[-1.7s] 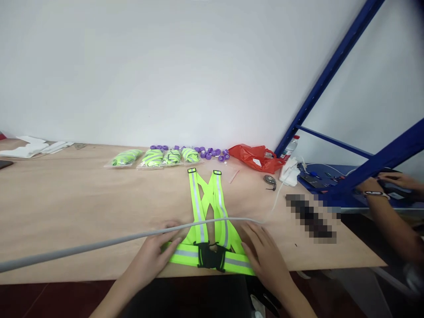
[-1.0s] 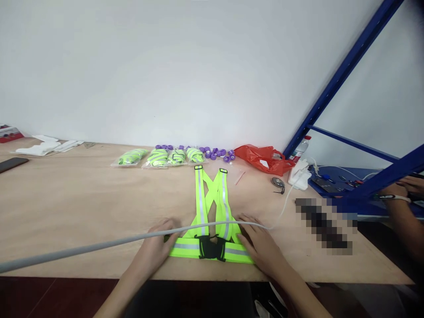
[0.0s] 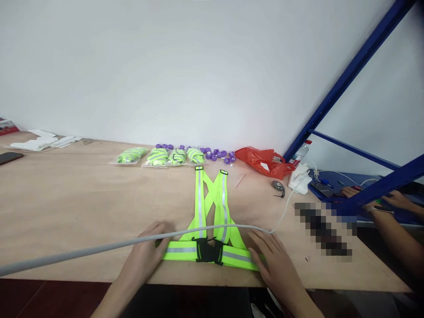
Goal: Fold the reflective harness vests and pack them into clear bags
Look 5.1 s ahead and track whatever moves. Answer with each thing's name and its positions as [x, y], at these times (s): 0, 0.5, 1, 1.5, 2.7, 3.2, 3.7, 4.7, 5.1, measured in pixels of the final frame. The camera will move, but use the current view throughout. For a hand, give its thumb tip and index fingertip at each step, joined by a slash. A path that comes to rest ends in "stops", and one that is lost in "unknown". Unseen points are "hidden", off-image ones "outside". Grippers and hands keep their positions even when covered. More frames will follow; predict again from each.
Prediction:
left hand: [171, 232]/[174, 238] [170, 232]/[171, 239] [144, 264]/[154, 251] [177, 248]/[192, 232] [229, 196]/[229, 186] [226, 186]/[226, 178] [227, 185]/[226, 176] [227, 185]/[227, 176] [210, 183]/[209, 172]
right hand: [251, 248]/[245, 232] [260, 260]/[253, 241] [264, 276]/[255, 251] [249, 262]/[239, 237] [223, 264]/[222, 231] [223, 264]/[221, 232] [224, 265]/[215, 238] [221, 270]/[213, 238] [220, 268]/[213, 237]

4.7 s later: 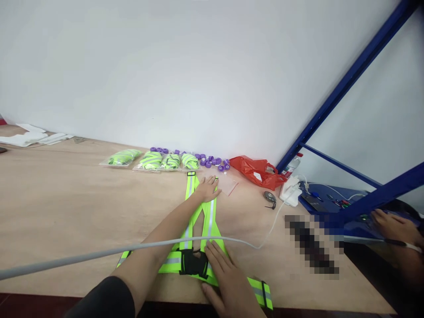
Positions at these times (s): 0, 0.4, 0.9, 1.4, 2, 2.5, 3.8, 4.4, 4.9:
left hand: [219, 193]/[220, 183] [203, 190]/[202, 178] [201, 190]/[200, 180] [202, 188]/[201, 180] [205, 187]/[204, 175] [130, 273]/[151, 243] [112, 279]/[134, 249] [112, 277]/[131, 257] [113, 252]/[118, 229]
right hand: [207, 285]/[200, 249] [205, 283]/[201, 248] [184, 265]/[187, 243] [167, 273]/[170, 259] [164, 279]/[170, 255] [266, 308]/[259, 283] [266, 303]/[258, 286] [274, 313]/[259, 297] [261, 308]/[259, 284]

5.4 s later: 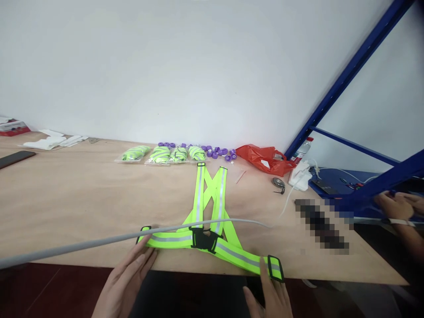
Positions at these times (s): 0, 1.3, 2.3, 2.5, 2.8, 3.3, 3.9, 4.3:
left hand: [142, 253]/[145, 232] [221, 262]/[236, 241] [219, 251]/[231, 250] [215, 256]/[232, 253] [215, 257]/[229, 254] [229, 270]/[237, 257] [215, 273]/[231, 259] [207, 277]/[228, 254]

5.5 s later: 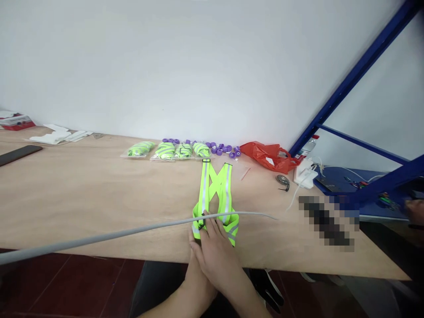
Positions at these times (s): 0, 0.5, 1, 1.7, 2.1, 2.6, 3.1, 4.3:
right hand: [193, 240]/[195, 227] [213, 233]/[207, 236] [210, 231]/[196, 224] [203, 235]/[193, 234] [201, 234]/[197, 230] [204, 233]/[202, 218] [223, 238]/[216, 230] [223, 262]/[218, 238]

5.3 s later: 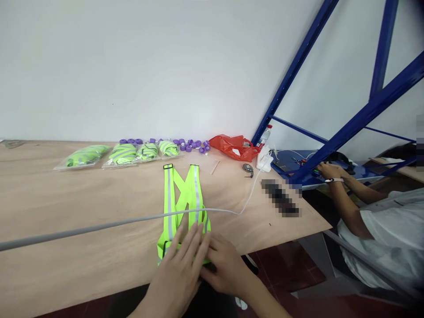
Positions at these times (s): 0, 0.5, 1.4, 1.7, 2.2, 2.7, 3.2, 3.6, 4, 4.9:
left hand: [204, 271]/[210, 236] [204, 278]/[223, 239] [198, 268]/[213, 239] [200, 270]/[212, 240] [201, 269]/[213, 239] [204, 268]/[212, 239] [208, 252]/[213, 239] [209, 253]/[213, 239] [209, 254]/[214, 241] [206, 269]/[213, 243]
right hand: [195, 267]/[189, 251] [195, 266]/[194, 258] [209, 221]/[199, 217] [204, 215]/[192, 206] [194, 185]/[192, 188] [171, 170]/[169, 166] [161, 168]/[162, 166] [171, 168]/[167, 167] [169, 164]/[163, 162] [206, 213]/[207, 212]

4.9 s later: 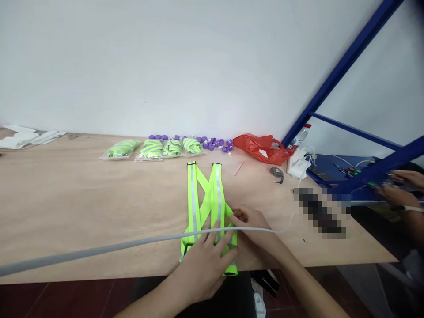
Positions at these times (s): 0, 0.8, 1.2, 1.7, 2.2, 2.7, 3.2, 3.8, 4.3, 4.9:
left hand: [229, 276]/[237, 250] [230, 282]/[238, 253] [229, 282]/[240, 250] [228, 284]/[239, 250] [226, 284]/[238, 248] [229, 286]/[239, 248] [220, 262]/[228, 249] [188, 270]/[204, 258] [190, 270]/[207, 254] [184, 270]/[204, 258]
right hand: [230, 216]/[230, 216] [219, 213]/[221, 215] [222, 219]/[219, 215] [219, 202]/[214, 209] [210, 202]/[212, 204] [213, 181]/[215, 172] [233, 210]/[229, 196] [223, 270]/[211, 246] [213, 273]/[217, 247] [224, 268]/[219, 240]

